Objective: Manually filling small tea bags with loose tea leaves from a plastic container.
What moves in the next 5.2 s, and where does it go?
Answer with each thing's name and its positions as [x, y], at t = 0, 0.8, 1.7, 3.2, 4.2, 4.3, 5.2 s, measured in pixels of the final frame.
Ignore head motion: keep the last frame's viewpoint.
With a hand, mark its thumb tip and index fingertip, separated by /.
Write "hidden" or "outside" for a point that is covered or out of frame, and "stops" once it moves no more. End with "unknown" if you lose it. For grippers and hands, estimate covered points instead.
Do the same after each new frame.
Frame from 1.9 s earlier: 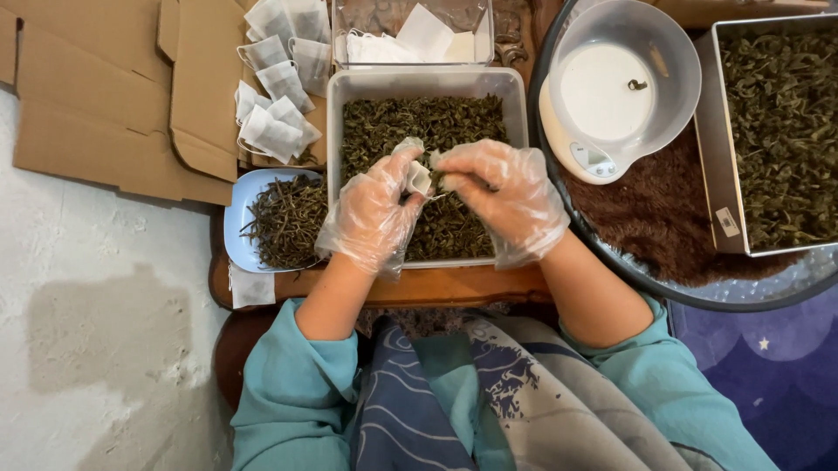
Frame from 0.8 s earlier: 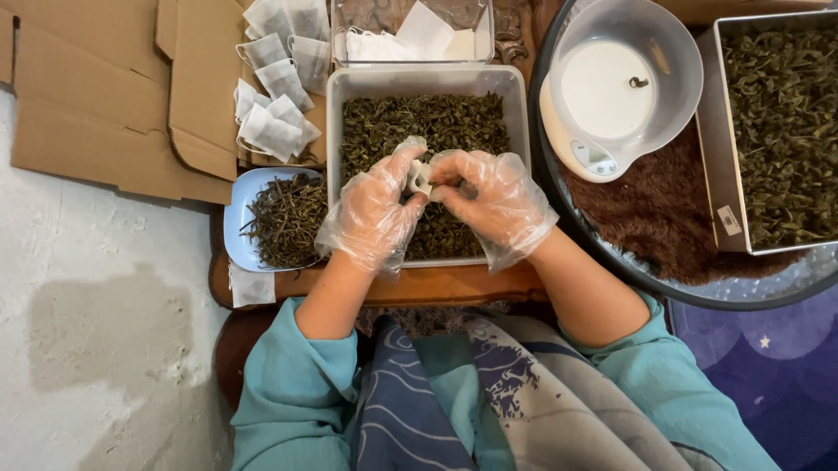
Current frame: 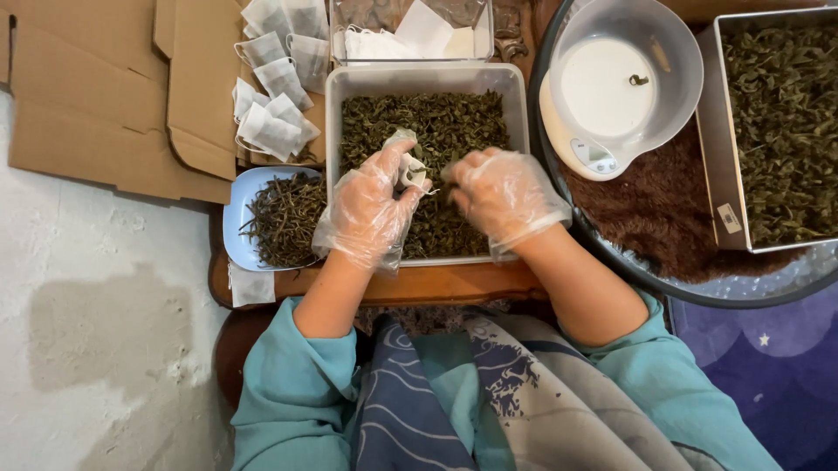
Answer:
small white drawstring tea bag: [414, 173] [407, 168] [404, 164] [400, 163] stops
left hand: [424, 181]/[414, 142] [419, 180]/[408, 136] [415, 179]/[403, 138] [414, 171]/[402, 134] stops
right hand: [451, 194]/[457, 182] [442, 244]/[429, 197] [473, 158]/[467, 161] [464, 157]/[462, 141] [435, 212]/[427, 187] [441, 203]/[436, 186] [444, 174]/[455, 149]

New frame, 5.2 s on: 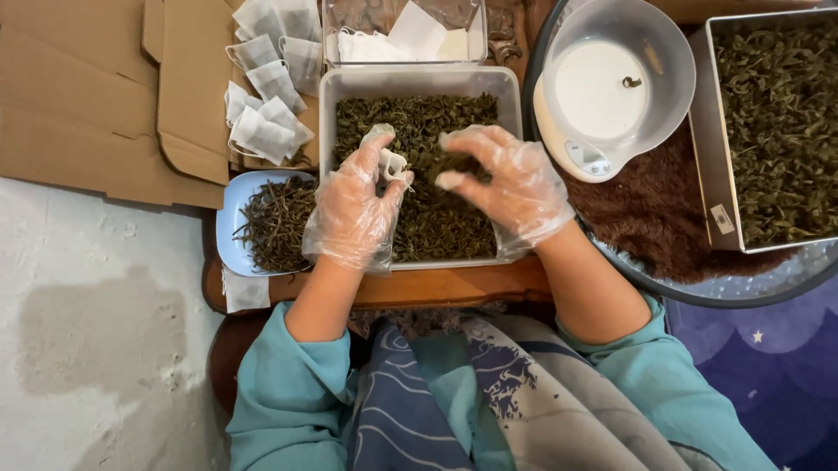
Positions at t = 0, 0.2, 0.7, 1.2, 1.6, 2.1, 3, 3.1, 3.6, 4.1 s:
small white drawstring tea bag: [392, 166] [392, 166] [392, 165] [398, 166] [409, 173] [399, 167] [410, 176] stops
left hand: [404, 176]/[392, 137] [404, 177]/[394, 137] [406, 175]/[393, 135] [410, 180]/[399, 139] [408, 188]/[405, 144] [401, 182]/[394, 141] [423, 189]/[414, 143] [423, 192]/[417, 146] [422, 192]/[416, 150] [419, 197]/[415, 150]
right hand: [439, 177]/[449, 152] [464, 149]/[461, 151] [437, 211]/[433, 187] [436, 180]/[440, 158] [427, 181]/[430, 172] [447, 202]/[450, 177] [449, 165]/[453, 169] [446, 161]/[451, 158] [422, 180]/[425, 175] [428, 178]/[425, 163]

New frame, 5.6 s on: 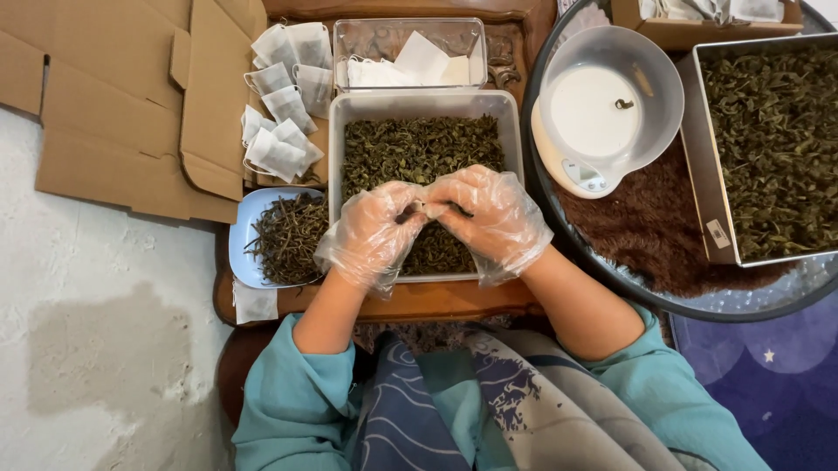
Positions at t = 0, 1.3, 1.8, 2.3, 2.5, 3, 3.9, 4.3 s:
small white drawstring tea bag: [422, 207] [424, 205] [419, 192] [420, 186] [421, 187] [423, 191] [424, 196] [421, 198]
left hand: [433, 211]/[436, 200] [420, 201]/[428, 202] [426, 194]/[431, 189] [427, 194]/[429, 175] [425, 199]/[433, 175] [414, 187]/[419, 172] [423, 201]/[421, 200] [435, 207]/[432, 200]
right hand: [427, 206]/[427, 201] [427, 201]/[433, 202] [469, 157]/[467, 157] [427, 203]/[427, 188] [432, 200]/[424, 181] [437, 196]/[434, 192] [431, 201]/[428, 196] [429, 215]/[426, 204]

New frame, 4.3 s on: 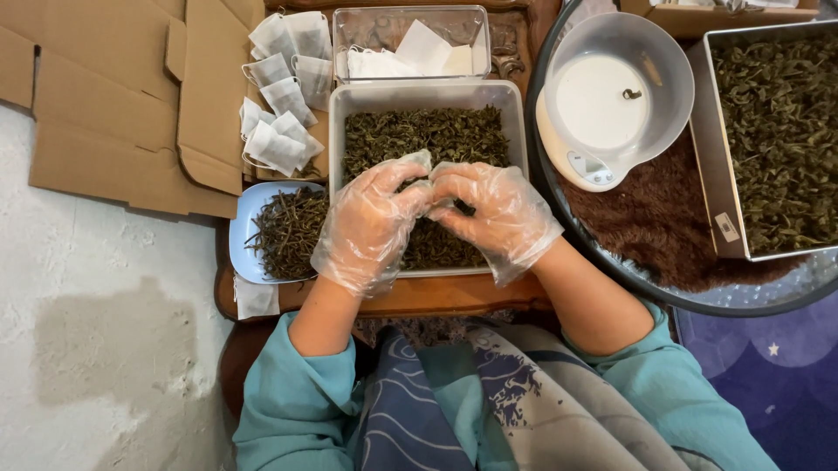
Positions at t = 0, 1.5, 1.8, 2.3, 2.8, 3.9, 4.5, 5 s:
left hand: [438, 203]/[435, 196] [422, 195]/[421, 182] [421, 192]/[415, 176] [421, 195]/[415, 179] stops
right hand: [432, 211]/[429, 200] [455, 182]/[451, 174] [439, 209]/[437, 204] [448, 196]/[444, 196] [450, 179]/[447, 168] stops

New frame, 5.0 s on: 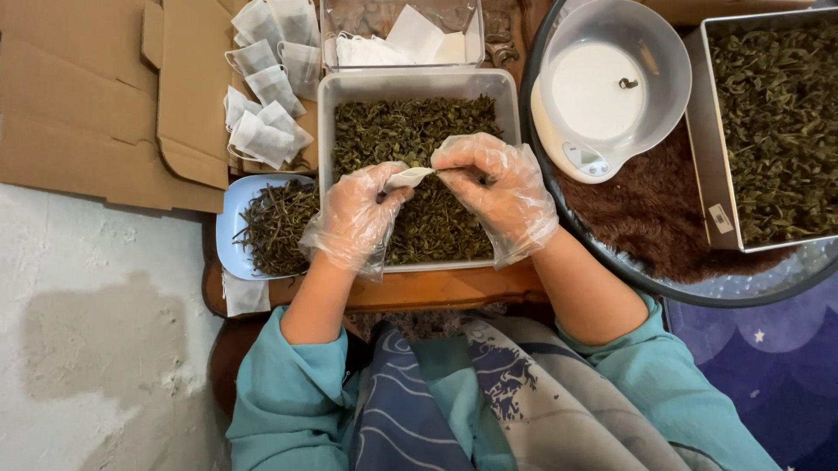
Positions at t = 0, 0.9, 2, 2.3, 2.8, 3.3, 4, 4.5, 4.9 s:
left hand: [411, 188]/[409, 175] [415, 192]/[415, 175] [418, 193]/[417, 172] [422, 198]/[421, 177] [429, 197]/[426, 182] [421, 189]/[419, 182] [415, 178]/[418, 179] [427, 205]/[420, 182] [428, 199]/[425, 180]
right hand: [439, 170]/[436, 158] [434, 175]/[427, 165] [429, 187]/[422, 179] [410, 202]/[407, 178] [416, 197]/[415, 190] [416, 197]/[417, 190] [426, 195]/[425, 187] [420, 188]/[426, 175] [423, 194]/[422, 183]

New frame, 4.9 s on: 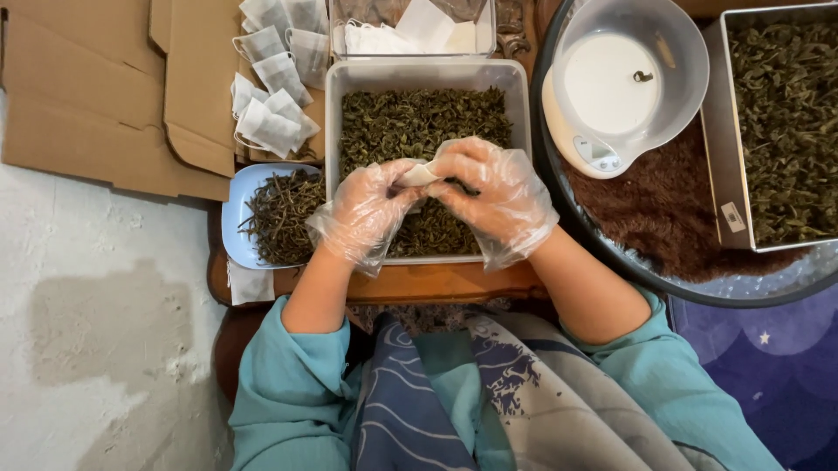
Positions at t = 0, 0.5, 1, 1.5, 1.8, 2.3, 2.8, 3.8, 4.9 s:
small white drawstring tea bag: [416, 175] [413, 173] [408, 163] [405, 160] [403, 161] [404, 161] [402, 159] [406, 161] [415, 175]
left hand: [436, 189]/[434, 171] [436, 185]/[437, 169] [420, 169]/[414, 157] [411, 167]/[407, 155] [409, 165]/[407, 153] [411, 164]/[409, 151] [409, 166]/[407, 153] [411, 168]/[409, 157] [430, 187]/[429, 168]
right hand: [431, 183]/[431, 172] [436, 183]/[423, 182] [444, 185]/[436, 188] [445, 182]/[451, 186] [434, 228]/[424, 211] [443, 210]/[436, 204] [460, 153]/[456, 157] [450, 163]/[440, 158] [433, 175]/[422, 153]

